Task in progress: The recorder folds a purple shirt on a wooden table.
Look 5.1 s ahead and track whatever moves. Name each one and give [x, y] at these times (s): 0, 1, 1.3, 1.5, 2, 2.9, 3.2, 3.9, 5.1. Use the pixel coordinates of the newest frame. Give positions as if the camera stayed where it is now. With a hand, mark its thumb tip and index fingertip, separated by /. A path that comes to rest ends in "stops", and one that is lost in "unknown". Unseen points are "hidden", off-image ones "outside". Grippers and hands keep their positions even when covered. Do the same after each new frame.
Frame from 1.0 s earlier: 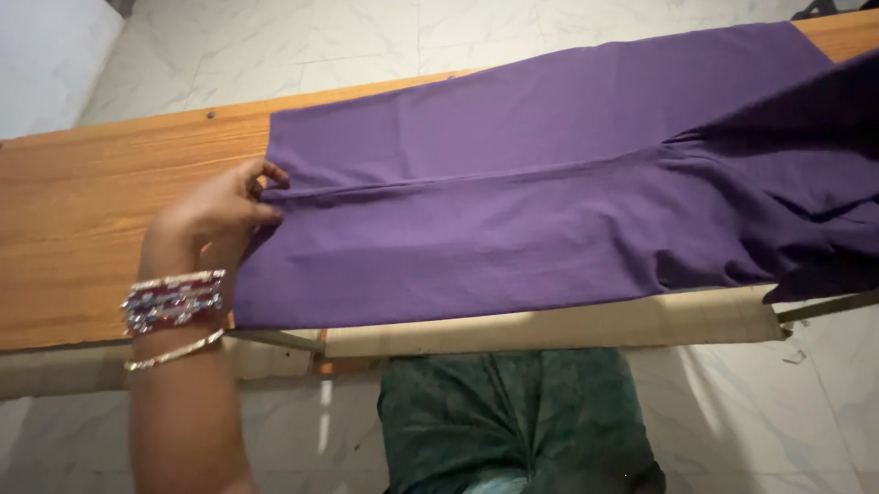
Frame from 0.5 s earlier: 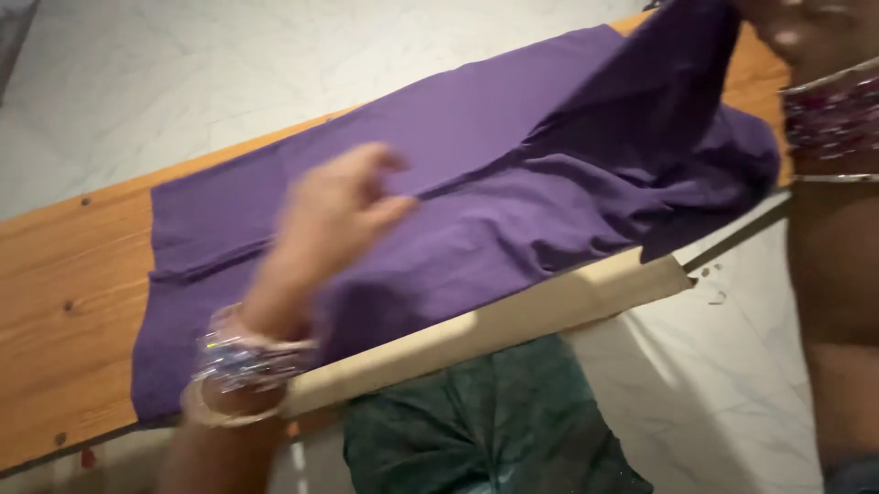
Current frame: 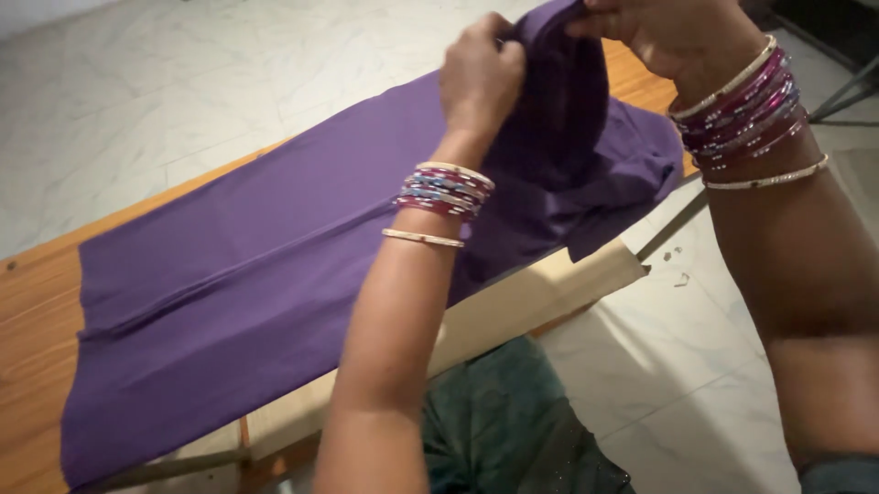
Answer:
purple shirt: [378, 233] [373, 250] [372, 238] [368, 237] [389, 229] [398, 229] [391, 221] [391, 214] [398, 214]
left hand: [513, 44]/[497, 11] [474, 65]/[464, 24] [351, 304]/[338, 294] [209, 413]/[186, 382] [117, 467]/[108, 432] [68, 460]/[77, 426] [113, 336]/[104, 293] [101, 314]/[110, 324] [321, 355]/[278, 289]

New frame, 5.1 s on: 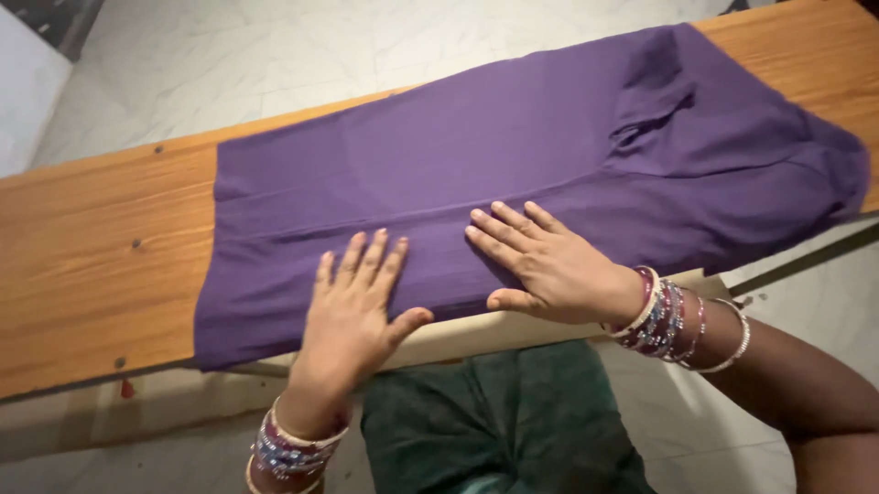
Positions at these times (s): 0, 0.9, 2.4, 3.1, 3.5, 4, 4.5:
purple shirt: [522, 192] [475, 212] [485, 196] [482, 202] [476, 197] [479, 205] [497, 204]
left hand: [419, 313]/[390, 240] [681, 123]/[665, 88] [631, 273]/[630, 268] [624, 245]/[650, 239] [613, 177]/[615, 169] [669, 221]/[698, 186] [661, 268]/[631, 182]
right hand: [497, 290]/[483, 217] [691, 81]/[688, 62] [772, 236]/[738, 204] [813, 264]/[802, 258] [789, 137]/[768, 140] [759, 167]/[781, 137] [736, 238]/[734, 167]

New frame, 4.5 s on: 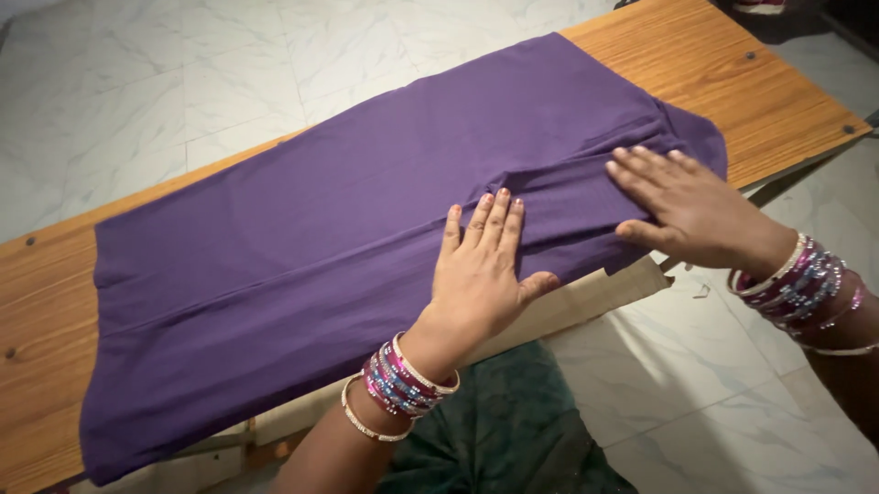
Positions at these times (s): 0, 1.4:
purple shirt: [398, 240] [377, 261]
left hand: [557, 278]/[517, 200] [171, 416]/[100, 381]
right hand: [619, 237]/[607, 170] [506, 353]/[459, 278]

